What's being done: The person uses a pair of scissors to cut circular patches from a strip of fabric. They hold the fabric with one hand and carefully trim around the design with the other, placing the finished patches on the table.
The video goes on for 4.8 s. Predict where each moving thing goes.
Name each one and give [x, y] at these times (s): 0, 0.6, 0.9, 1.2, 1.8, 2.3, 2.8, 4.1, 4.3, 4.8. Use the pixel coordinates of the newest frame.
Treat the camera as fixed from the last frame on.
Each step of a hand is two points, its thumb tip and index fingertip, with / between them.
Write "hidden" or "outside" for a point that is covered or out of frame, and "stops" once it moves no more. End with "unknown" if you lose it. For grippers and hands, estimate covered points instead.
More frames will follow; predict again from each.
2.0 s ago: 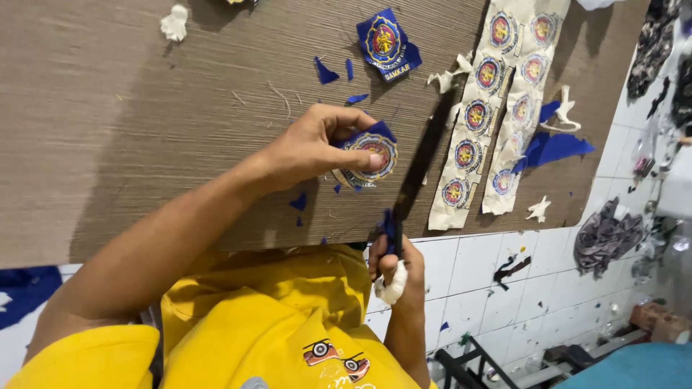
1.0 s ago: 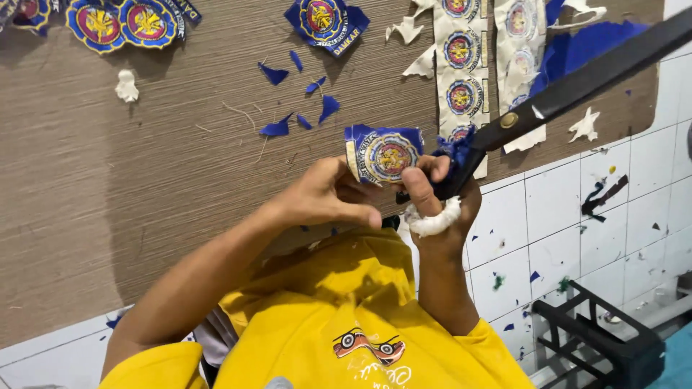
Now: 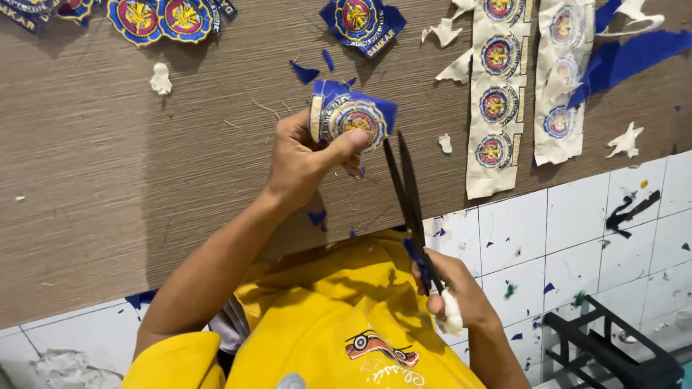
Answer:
left hand: [365, 137]/[354, 135] [374, 160]/[365, 158] [372, 161]/[367, 161] [372, 159]/[367, 160] [382, 169]/[377, 161] [381, 167]/[375, 161] [378, 166]/[372, 162] [357, 162]/[345, 167] [358, 166]/[345, 172] [363, 171]/[345, 179]
right hand: [436, 303]/[416, 281] [450, 300]/[432, 280] [448, 297]/[434, 278] [446, 297]/[433, 277] [439, 297]/[414, 267] [430, 292]/[410, 266] [428, 288]/[413, 264] [423, 287]/[411, 261] [420, 282]/[410, 260] [415, 284]/[406, 265]

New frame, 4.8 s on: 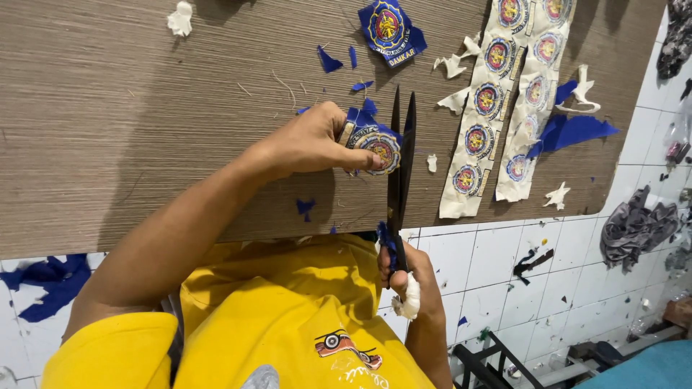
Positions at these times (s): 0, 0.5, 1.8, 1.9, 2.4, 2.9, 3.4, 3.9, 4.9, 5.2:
left hand: [379, 164]/[360, 167] [377, 164]/[369, 164] [379, 163]/[388, 119] [379, 165]/[387, 119] [377, 167]/[387, 120] [378, 169]/[393, 116] [381, 168]/[392, 116] [381, 141]/[379, 112] [380, 128]/[376, 103] [385, 138]/[374, 114]
right hand: [398, 282]/[381, 267] [404, 280]/[389, 268] [403, 293]/[383, 264] [405, 291]/[382, 261] [400, 277]/[382, 255] [406, 285]/[386, 260] [401, 279]/[383, 259] [397, 262]/[386, 257] [406, 285]/[384, 268] [413, 277]/[389, 262]

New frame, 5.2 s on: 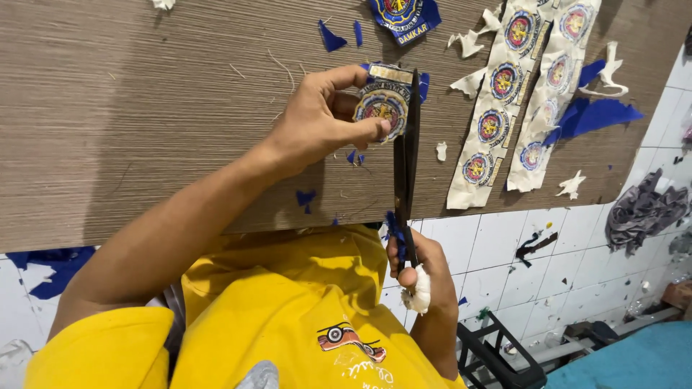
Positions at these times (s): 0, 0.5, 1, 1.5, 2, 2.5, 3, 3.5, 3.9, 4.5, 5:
left hand: [391, 130]/[379, 103] [390, 131]/[380, 107] [386, 132]/[385, 103] [394, 136]/[388, 109] [395, 137]/[388, 102] [384, 137]/[383, 95] [378, 125]/[374, 75] [383, 129]/[376, 82] [382, 134]/[378, 85] [387, 153]/[385, 126] [387, 153]/[387, 124]
right hand: [418, 280]/[393, 258] [413, 279]/[390, 258] [409, 275]/[392, 255] [414, 273]/[385, 253] [402, 276]/[382, 248] [407, 271]/[392, 253] [396, 263]/[398, 254] [412, 276]/[391, 253] [413, 276]/[392, 251] [403, 278]/[380, 250] [406, 280]/[385, 249]

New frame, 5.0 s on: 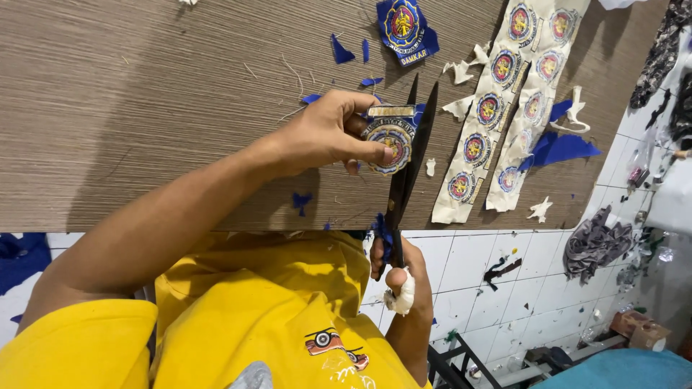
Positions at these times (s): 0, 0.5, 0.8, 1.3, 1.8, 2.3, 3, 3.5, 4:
left hand: [392, 161]/[392, 135] [388, 154]/[392, 137] [387, 153]/[393, 135] [390, 141]/[389, 137] [391, 128]/[394, 116] [397, 141]/[394, 131] [391, 144]/[394, 143] [393, 157]/[391, 168] [396, 156]/[392, 171]
right hand: [397, 285]/[375, 257] [394, 277]/[377, 256] [393, 276]/[377, 257] [391, 277]/[375, 252] [392, 277]/[374, 254] [370, 261]/[371, 242] [391, 279]/[364, 254] [383, 284]/[364, 256] [380, 280]/[366, 257]

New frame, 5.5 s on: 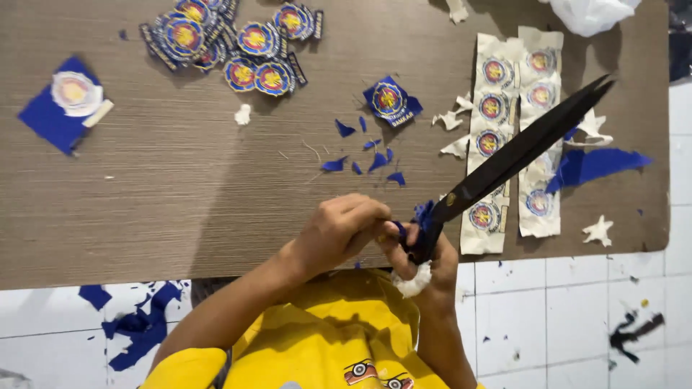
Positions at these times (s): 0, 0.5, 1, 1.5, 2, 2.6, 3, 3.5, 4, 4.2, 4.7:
left hand: [388, 221]/[390, 217] [377, 248]/[385, 234] [403, 246]/[398, 236] [399, 195]/[388, 180] [409, 207]/[381, 207] [401, 203]/[372, 197] [393, 212]/[365, 181] [375, 221]/[367, 170] [387, 213]/[380, 174] [380, 190]/[372, 183] [388, 197]/[381, 180]
right hand: [391, 237]/[399, 235] [387, 253]/[407, 251] [415, 233]/[437, 237] [429, 301]/[415, 310] [450, 370]/[417, 341] [436, 355]/[416, 331] [433, 359]/[423, 334] [441, 362]/[430, 339] [443, 357]/[439, 338] [456, 357]/[428, 337] [435, 354]/[417, 325]

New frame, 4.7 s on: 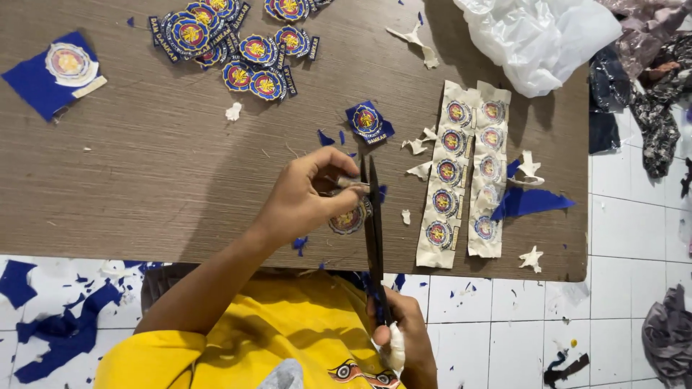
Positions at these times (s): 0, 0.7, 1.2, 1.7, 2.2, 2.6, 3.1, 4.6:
left hand: [359, 194]/[355, 178] [366, 207]/[363, 198] [363, 203]/[361, 205] [362, 203]/[364, 203] [363, 205]/[364, 203] [360, 205]/[366, 198] [371, 253]/[378, 223] [364, 232]/[364, 209]
right hand: [386, 334]/[373, 319] [388, 339]/[366, 320] [391, 339]/[367, 318] [377, 335]/[368, 319] [383, 338]/[368, 320] [374, 331]/[370, 322] [391, 257]/[409, 260] [397, 271]/[405, 267]

